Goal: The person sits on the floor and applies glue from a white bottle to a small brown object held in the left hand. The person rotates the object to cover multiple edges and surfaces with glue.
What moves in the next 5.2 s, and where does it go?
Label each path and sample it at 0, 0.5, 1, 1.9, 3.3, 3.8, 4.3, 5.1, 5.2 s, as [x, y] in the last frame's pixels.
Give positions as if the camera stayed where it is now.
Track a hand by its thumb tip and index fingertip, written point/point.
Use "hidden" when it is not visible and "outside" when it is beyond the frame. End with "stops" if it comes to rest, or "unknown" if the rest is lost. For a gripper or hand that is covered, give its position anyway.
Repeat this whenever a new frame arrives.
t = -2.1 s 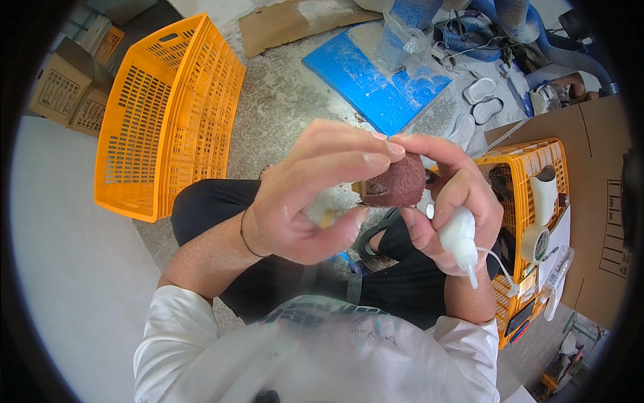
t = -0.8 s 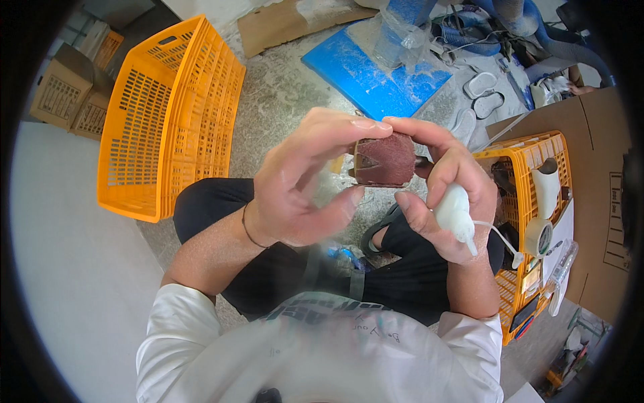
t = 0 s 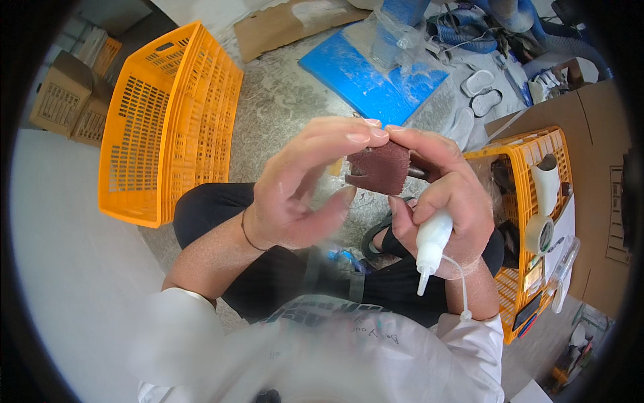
brown sanding drum: [378, 168] [378, 168] [381, 166] [373, 152] [352, 150] [343, 145] [343, 145] [343, 146] [346, 150]
white glue bottle: [433, 242] [426, 246] [432, 239] [430, 190] [451, 194] [415, 178] [411, 178] [438, 177] [434, 183]
left hand: [345, 190]/[368, 138] [346, 186]/[371, 142] [346, 184]/[370, 135] [365, 180]/[385, 124] [359, 183]/[362, 118] [344, 170]/[350, 116] [346, 169]/[348, 117] [355, 173]/[349, 122] [351, 175]/[351, 123]
right hand: [391, 193]/[422, 204] [387, 198]/[419, 204] [387, 193]/[421, 200] [387, 180]/[420, 184] [393, 216]/[436, 176] [404, 185]/[410, 153] [403, 184]/[405, 154] [403, 183]/[425, 166] [385, 190]/[417, 173]

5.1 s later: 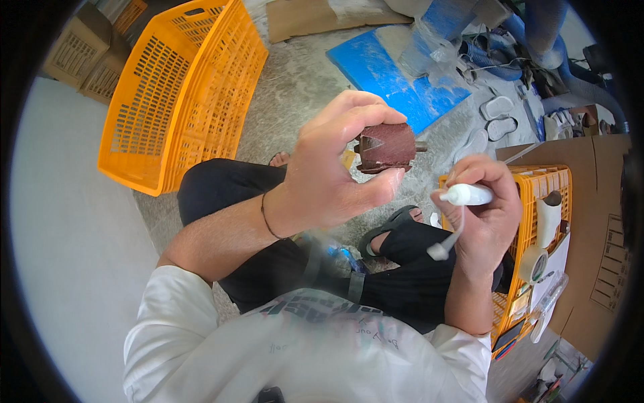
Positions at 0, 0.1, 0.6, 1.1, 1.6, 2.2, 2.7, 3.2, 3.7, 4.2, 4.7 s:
brown sanding drum: [386, 147] [387, 152] [395, 165] [395, 168] [399, 167] [401, 166] [401, 165] [398, 160] [393, 156] [386, 153] [379, 155]
white glue bottle: [469, 194] [465, 200] [453, 193] [453, 198] [455, 200] [455, 202] [455, 198] [451, 182] [444, 171] [432, 158] [421, 154]
left hand: [393, 176]/[398, 124] [386, 177]/[399, 126] [393, 193]/[411, 143] [387, 194]/[414, 142] [393, 196]/[419, 142] [393, 194]/[421, 143] [396, 193]/[420, 144] [394, 184]/[412, 142] [392, 176]/[405, 139] [388, 170]/[396, 145] [387, 164]/[392, 146]
right hand: [436, 195]/[458, 182] [419, 198]/[450, 187] [423, 198]/[439, 181] [420, 204]/[440, 187] [421, 201]/[441, 190] [422, 206]/[441, 190] [422, 204]/[440, 188] [414, 184]/[436, 176] [412, 178]/[425, 167] [406, 167]/[400, 148] [400, 164]/[391, 148]

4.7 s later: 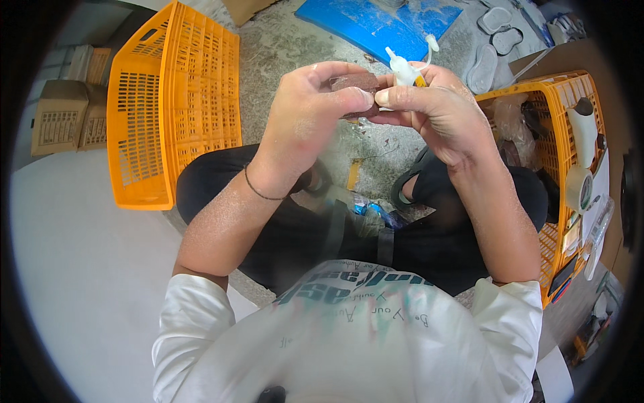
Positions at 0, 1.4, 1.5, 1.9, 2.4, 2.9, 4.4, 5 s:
brown sanding drum: [355, 91] [363, 85] [363, 85] [366, 87] [369, 92] [365, 92] [371, 105] [371, 104]
white glue bottle: [406, 74] [435, 88] [435, 90] [446, 100] [452, 112] [447, 114] [453, 156] [451, 154]
left hand: [365, 96]/[370, 76] [367, 112]/[372, 60] [367, 112]/[372, 60] [365, 119]/[377, 53] [376, 122]/[379, 55] [365, 127]/[377, 49] [370, 141]/[375, 60] [379, 140]/[379, 59]
right hand: [381, 92]/[370, 78] [390, 111]/[417, 91] [390, 111]/[417, 91] [397, 117]/[432, 97] [399, 127]/[441, 109] [394, 131]/[430, 103] [387, 144]/[435, 136] [385, 141]/[432, 130]

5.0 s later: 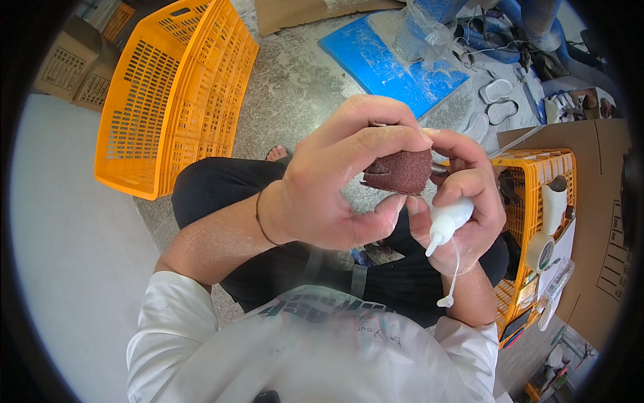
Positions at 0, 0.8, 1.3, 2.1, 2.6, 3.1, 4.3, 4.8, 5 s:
white glue bottle: [449, 220] [455, 211] [453, 212] [453, 213] [452, 213] [453, 214] [453, 210] stops
left hand: [396, 198]/[423, 142] [389, 187]/[431, 138] [387, 188]/[431, 140] [389, 188]/[431, 141] [388, 189]/[429, 142] [387, 190]/[429, 143] [387, 186]/[428, 140] stops

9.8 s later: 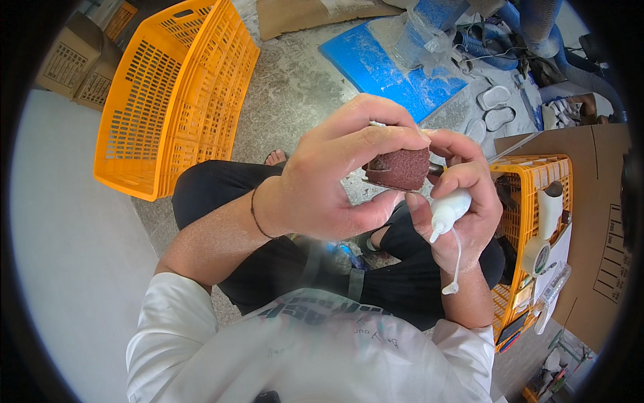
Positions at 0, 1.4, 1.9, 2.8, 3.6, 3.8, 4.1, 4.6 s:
brown sanding drum: [399, 167] [399, 177] [399, 177] [406, 147] [396, 131] [379, 112] [379, 132] [390, 145]
white glue bottle: [449, 211] [425, 242] [435, 238] [465, 178] [452, 164] [473, 171] [456, 187] [444, 188]
left hand: [387, 189]/[425, 145] [378, 191]/[418, 159] [385, 192]/[420, 161] [407, 186]/[397, 90] [405, 160]/[390, 95] [391, 157]/[377, 74] [377, 171]/[383, 99] [376, 166]/[403, 114]
right hand: [403, 196]/[437, 194] [403, 206]/[433, 208] [404, 199]/[438, 202] [420, 186]/[450, 169] [416, 170]/[434, 160] [435, 185]/[454, 163] [433, 200]/[449, 165] [427, 196]/[442, 169]

